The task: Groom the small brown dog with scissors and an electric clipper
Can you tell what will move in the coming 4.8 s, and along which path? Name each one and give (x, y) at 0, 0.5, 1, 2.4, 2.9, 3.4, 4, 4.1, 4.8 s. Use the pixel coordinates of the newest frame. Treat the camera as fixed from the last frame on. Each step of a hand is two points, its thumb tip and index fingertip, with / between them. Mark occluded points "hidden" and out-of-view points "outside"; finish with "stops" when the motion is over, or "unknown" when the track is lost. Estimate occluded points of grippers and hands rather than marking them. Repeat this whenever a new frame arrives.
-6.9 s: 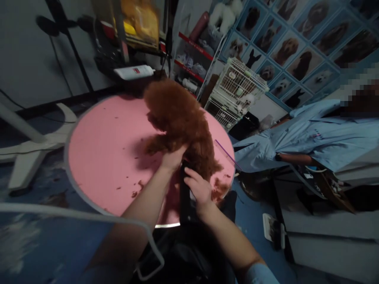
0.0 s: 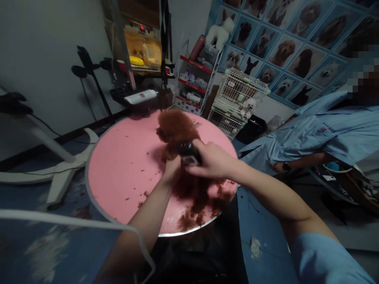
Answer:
black electric clipper: (189, 154) (221, 140) (223, 152) (219, 135) (224, 152) (222, 167) (224, 156) (214, 165) (217, 170)
small brown dog: hidden (189, 154) (188, 152) hidden (187, 164) (188, 162) (189, 165) (186, 167) (181, 167)
right hand: (191, 168)/(190, 154) (214, 147)/(216, 141) (214, 168)/(214, 158) (210, 140)/(214, 137) (219, 166)/(216, 157) (222, 174)/(218, 164) (217, 163)/(218, 153) (208, 174)/(209, 161) (207, 176)/(209, 171)

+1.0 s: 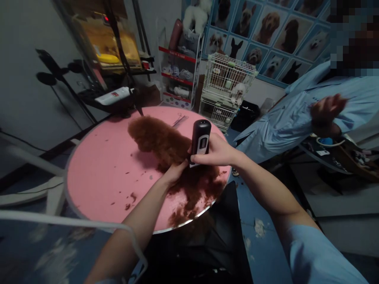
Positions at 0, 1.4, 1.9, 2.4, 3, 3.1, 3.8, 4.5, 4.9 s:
black electric clipper: (200, 143) (192, 124) (200, 142) (206, 158) (206, 147) (197, 157) (201, 162) (196, 178) (209, 177)
small brown dog: (170, 148) hidden (170, 160) (171, 158) (171, 161) (167, 163) (164, 164) (163, 164) (167, 165)
right hand: (192, 161)/(192, 150) (182, 131)/(188, 127) (196, 157)/(193, 149) (206, 165)/(202, 156) (198, 155)/(200, 144) (190, 167)/(191, 154) (190, 169)/(192, 164) (187, 186)/(191, 177) (196, 189)/(199, 175)

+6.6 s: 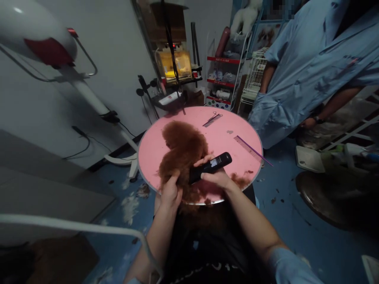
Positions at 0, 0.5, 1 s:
right hand: (201, 175)/(206, 162) (203, 167)/(205, 159) (198, 173)/(195, 168)

